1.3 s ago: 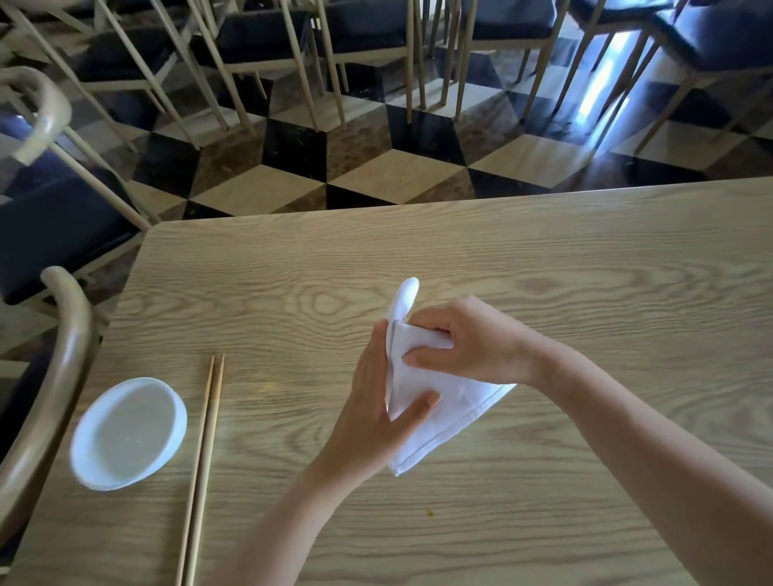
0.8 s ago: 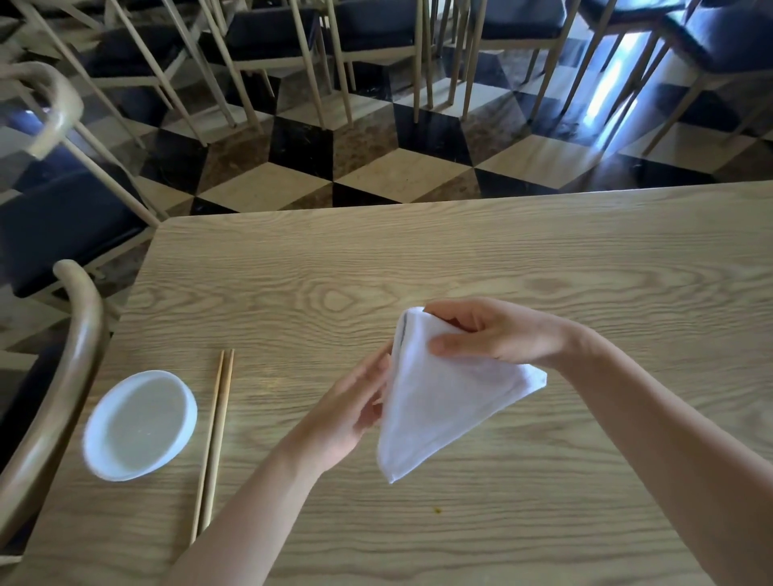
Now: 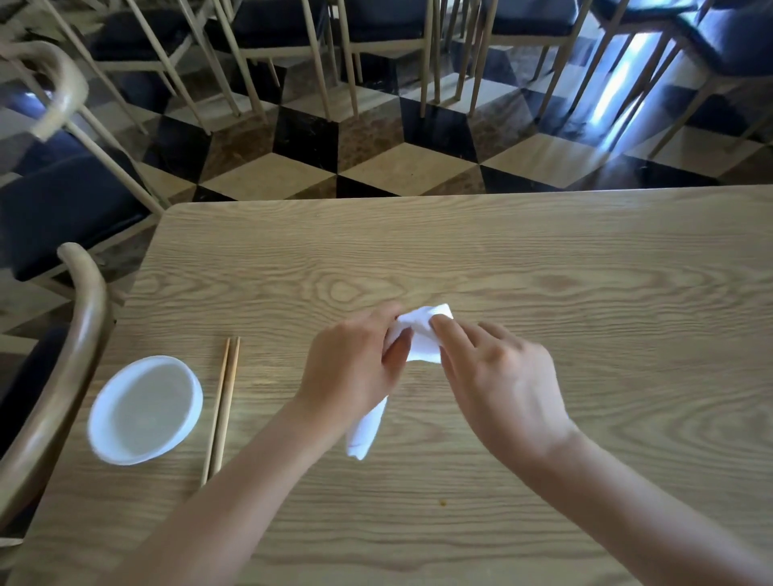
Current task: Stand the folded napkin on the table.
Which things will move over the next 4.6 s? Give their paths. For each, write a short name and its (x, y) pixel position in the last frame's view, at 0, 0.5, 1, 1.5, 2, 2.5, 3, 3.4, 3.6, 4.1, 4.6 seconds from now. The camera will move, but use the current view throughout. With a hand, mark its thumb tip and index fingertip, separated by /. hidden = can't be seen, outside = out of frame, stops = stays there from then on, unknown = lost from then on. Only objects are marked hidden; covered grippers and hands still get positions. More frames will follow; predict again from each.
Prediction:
white cloth napkin: (405, 353) (402, 375) (397, 323) (389, 346) (403, 369) (396, 347) (399, 366) (400, 365) (400, 367) stops
left hand: (400, 328)/(397, 326) (400, 327)/(392, 324) (371, 331)/(397, 313) (381, 350)/(385, 333) (394, 371)/(404, 353) (385, 380)/(375, 353) (355, 384)/(353, 390) (389, 360)/(379, 330) (396, 383)/(380, 350) (387, 375)/(359, 328) (416, 379)/(426, 360)
right hand: (471, 368)/(449, 344) (452, 354)/(430, 322) (423, 321)/(422, 309) (432, 341)/(412, 301) (440, 314)/(432, 308) (475, 335)/(457, 322) (466, 375)/(476, 365) (398, 328)/(394, 295) (393, 362)/(393, 331) (435, 377)/(436, 342) (449, 369)/(467, 382)

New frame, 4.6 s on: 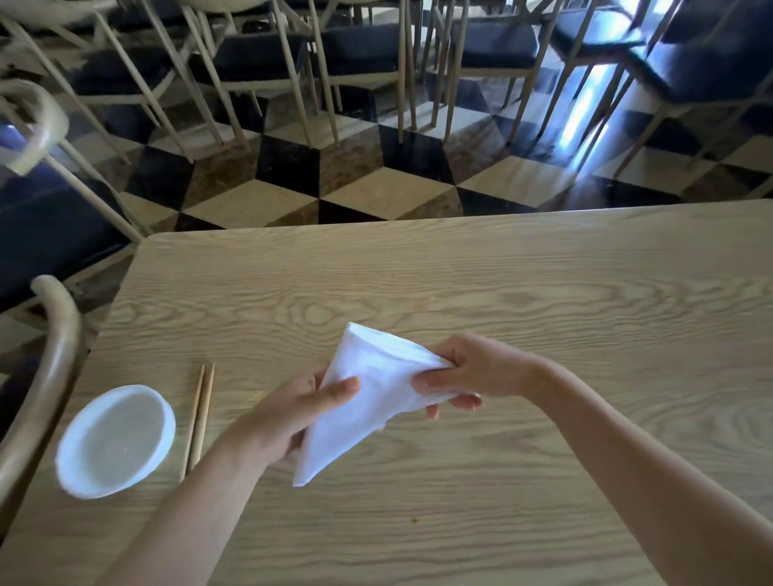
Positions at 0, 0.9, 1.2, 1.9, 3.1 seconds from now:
white cloth napkin: (368, 389) (294, 369) (245, 406) (244, 447) (261, 449)
left hand: (373, 397)/(389, 378) (306, 389)/(310, 388) (242, 450)/(241, 409) (252, 529)/(234, 529) (254, 532)/(233, 532)
right hand: (413, 386)/(429, 398) (310, 476)/(304, 425) (307, 400)/(288, 351) (266, 400)/(268, 404) (235, 380)/(240, 378)

